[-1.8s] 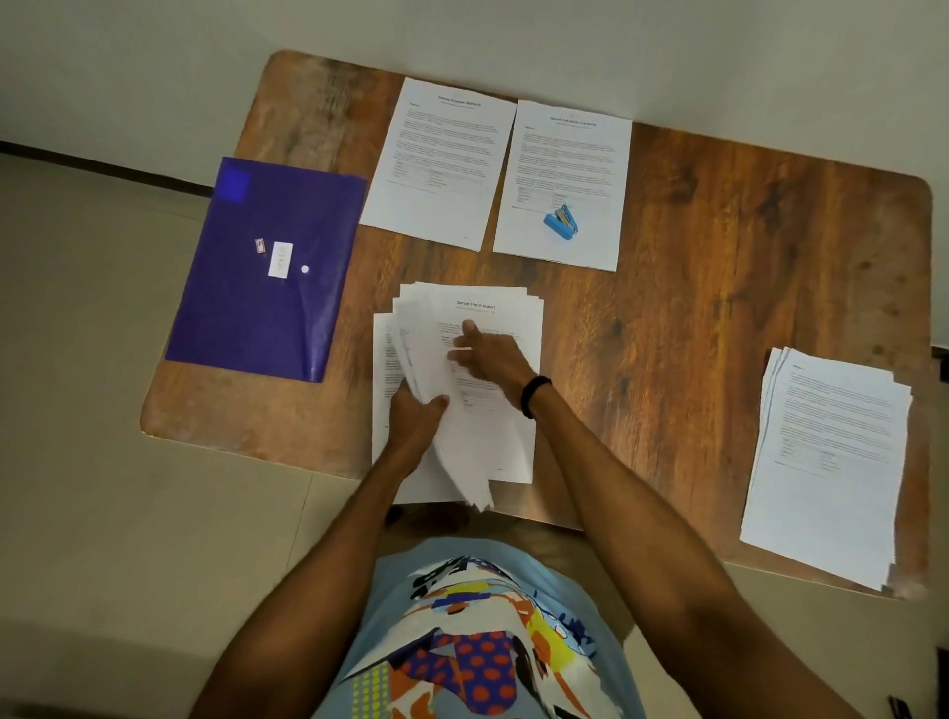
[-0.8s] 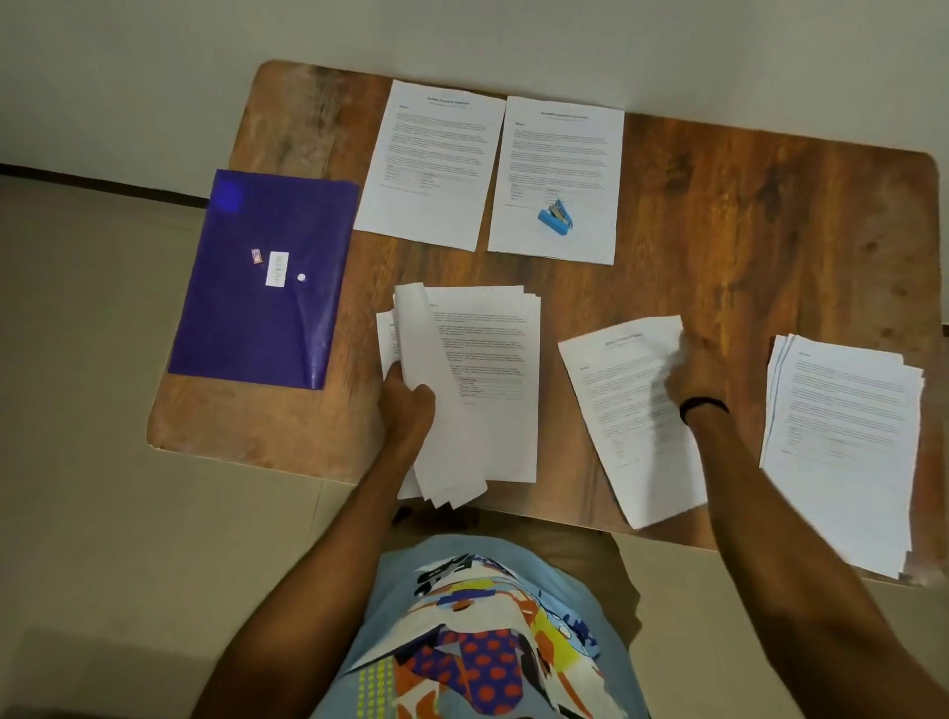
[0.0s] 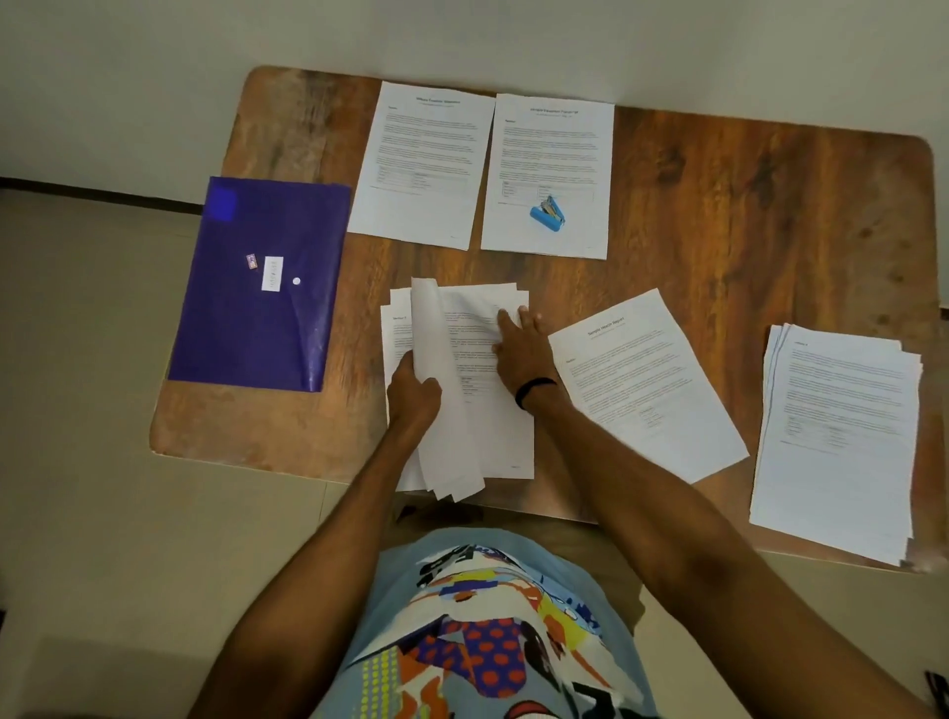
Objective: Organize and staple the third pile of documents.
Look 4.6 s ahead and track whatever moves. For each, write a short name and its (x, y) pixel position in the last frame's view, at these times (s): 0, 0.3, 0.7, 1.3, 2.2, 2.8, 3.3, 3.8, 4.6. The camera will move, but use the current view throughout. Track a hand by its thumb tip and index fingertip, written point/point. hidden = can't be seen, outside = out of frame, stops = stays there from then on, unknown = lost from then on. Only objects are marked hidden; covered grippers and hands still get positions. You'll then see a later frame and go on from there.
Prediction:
printed title page (top of paper stack): (647, 385) (647, 385) (647, 385) (647, 385) (647, 385) (651, 394) (685, 363) (682, 349) (589, 410)
printed white sheet: hidden hidden (473, 377) (469, 377) (602, 414) (548, 399) (556, 397) (604, 402) hidden
left hand: (436, 372)/(428, 350) (479, 378)/(445, 348) (421, 381)/(407, 364) (418, 374)/(402, 357) (494, 371)/(433, 348) (501, 381)/(491, 373) (513, 379)/(501, 370) (553, 353)/(558, 363) (538, 384)/(533, 377)
right hand: (497, 344)/(505, 309) (467, 304)/(448, 317) (479, 336)/(503, 281) (480, 357)/(501, 338) (642, 396)/(641, 381) (641, 370)/(698, 351) (727, 330)/(738, 318) (701, 332)/(705, 321) (659, 316)/(652, 343)

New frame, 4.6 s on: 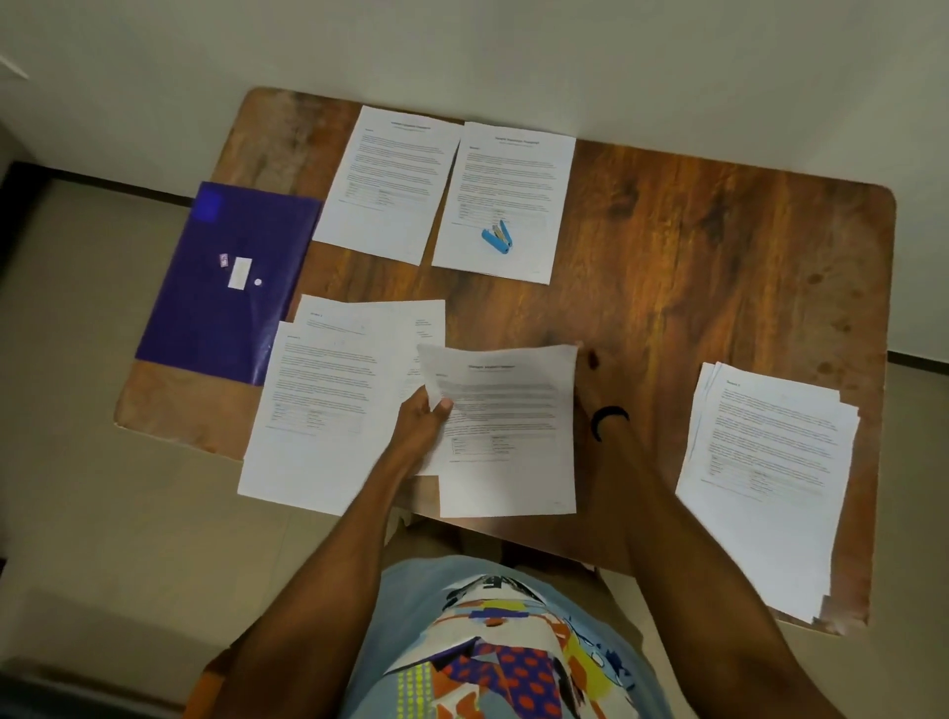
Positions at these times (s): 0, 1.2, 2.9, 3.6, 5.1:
printed title page (top of paper stack): (504, 427) (409, 432) (559, 332) (571, 389) (571, 389)
printed white sheet: (411, 348) (432, 336) hidden hidden hidden
left hand: (453, 397)/(454, 390) (359, 423)/(366, 404) (500, 323)/(473, 303) (421, 378)/(406, 359) unknown
right hand: (573, 343)/(570, 368) (500, 336)/(507, 339) (596, 338)/(607, 330) (589, 396)/(633, 380) (316, 354)/(334, 336)

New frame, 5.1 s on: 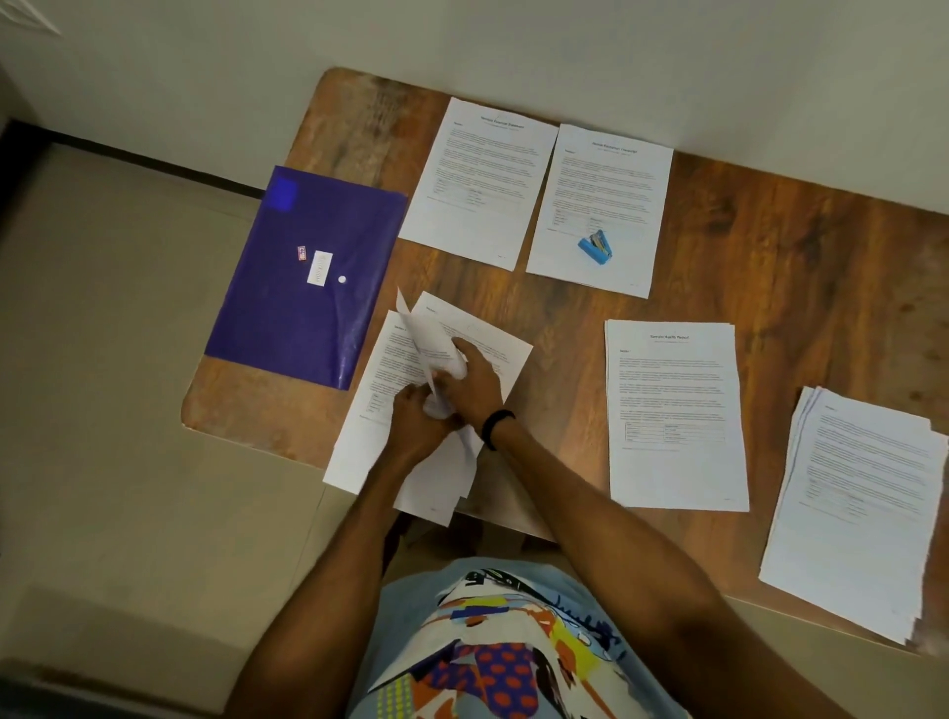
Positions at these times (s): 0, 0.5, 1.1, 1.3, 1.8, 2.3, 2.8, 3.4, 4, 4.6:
printed title page (top of paper stack): (675, 411) (675, 411) (675, 411) (675, 411) (675, 411) (675, 411) (679, 416) (667, 431) (733, 468) (615, 433)
printed white sheet: (492, 360) (492, 360) (498, 359) (494, 355) (484, 386) (595, 447) (573, 432) (574, 426) (589, 423) hidden

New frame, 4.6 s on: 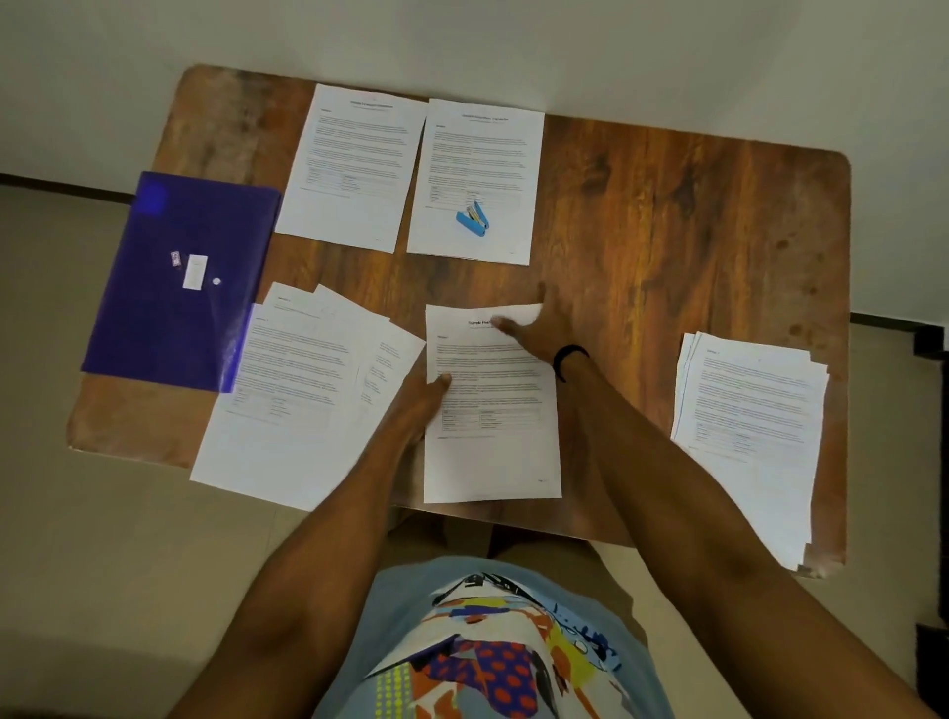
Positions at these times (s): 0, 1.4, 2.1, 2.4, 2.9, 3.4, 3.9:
printed title page (top of paper stack): (491, 400) (557, 380) stops
printed white sheet: (383, 368) (383, 368) (386, 382) (431, 368) (487, 378) (425, 387) (429, 388)
left hand: (460, 369)/(455, 353) (368, 375)/(331, 363) (360, 376)/(332, 359) (366, 372)/(337, 359) (406, 325)/(421, 351) (382, 370)/(383, 358) (384, 375)/(381, 368)
right hand: (490, 319)/(543, 289) (374, 378)/(431, 335) (431, 368)/(427, 371) (504, 357)/(506, 366) (549, 352)/(556, 361) (550, 354)/(602, 286) (554, 353)/(577, 301)

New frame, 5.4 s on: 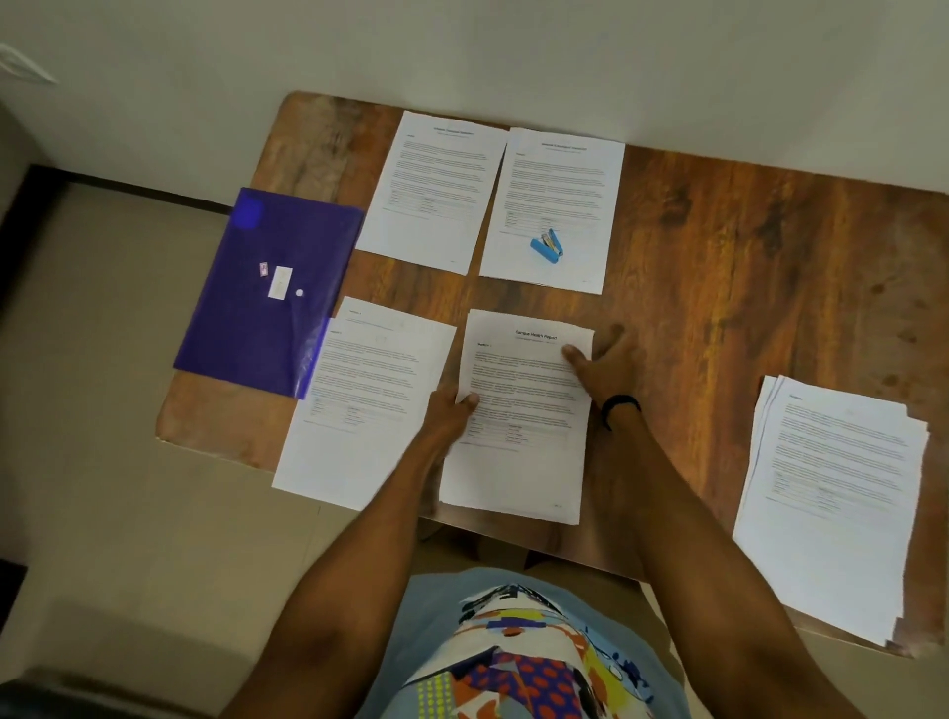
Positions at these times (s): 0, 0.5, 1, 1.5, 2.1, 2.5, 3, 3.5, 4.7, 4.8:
printed title page (top of paper stack): (520, 414) (552, 416) (608, 413) (608, 413) (608, 413) (608, 413) (608, 413) (616, 421) (569, 415) (562, 415)
printed white sheet: hidden hidden hidden (397, 333) (445, 368) (526, 382) (498, 387) (488, 397) (483, 397) (476, 401)
left hand: (480, 394)/(478, 386) (495, 406)/(495, 397) (408, 397)/(382, 367) (409, 411)/(378, 370) (412, 407)/(384, 366) (407, 380)/(389, 361) (465, 367)/(463, 363) (447, 382)/(443, 375) (480, 363)/(474, 364) (486, 368)/(485, 367)
right hand: (563, 349)/(614, 329) (583, 386)/(588, 373) (596, 375)/(638, 341) (425, 367)/(445, 326) (484, 355)/(482, 355) (597, 349)/(592, 337) (598, 351)/(610, 340) (603, 393)/(667, 322) (561, 384)/(567, 352) (533, 376)/(555, 338)

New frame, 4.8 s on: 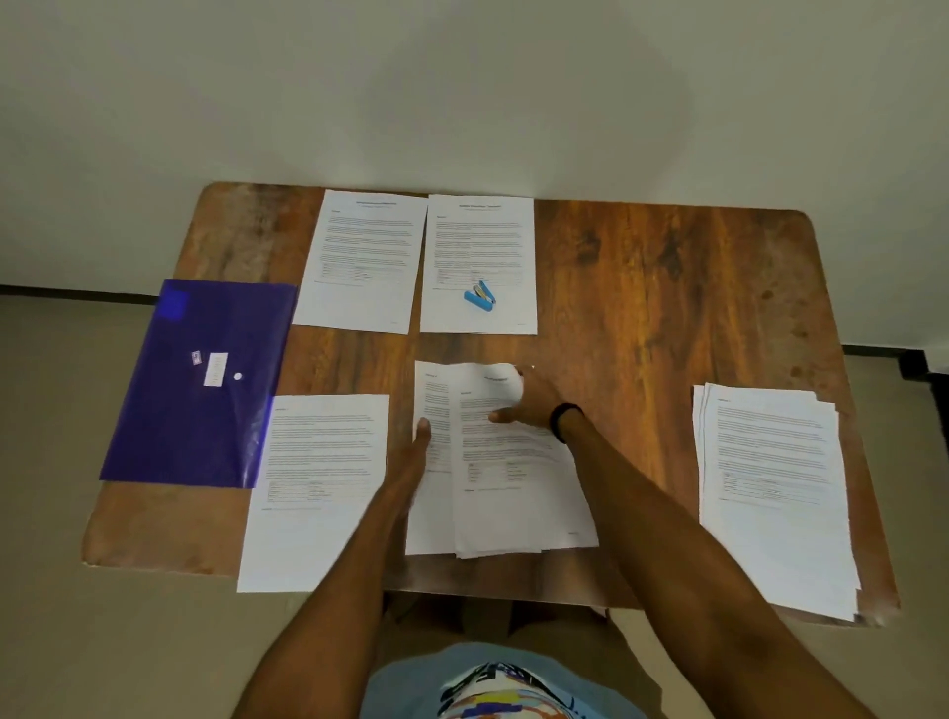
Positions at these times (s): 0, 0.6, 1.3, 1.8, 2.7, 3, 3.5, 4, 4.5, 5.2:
printed title page (top of paper stack): (519, 457) (477, 456) (458, 437) (486, 434) (471, 429) (454, 432) (451, 436) (429, 387) (424, 396) (434, 405)
left hand: (439, 423)/(439, 421) (443, 441)/(435, 431) (426, 439)/(418, 427) (337, 483)/(275, 484) (383, 407)/(380, 413) (413, 431)/(379, 412) (407, 435)/(383, 426) (374, 396)/(358, 379) unknown
right hand: (486, 422)/(501, 382) (511, 390)/(517, 384) (485, 434)/(486, 422) (513, 441)/(507, 412) (492, 428)/(500, 407) (485, 419)/(519, 399) (478, 415)/(502, 408) (472, 399)/(484, 369) (474, 423)/(485, 390) (487, 433)/(487, 420)

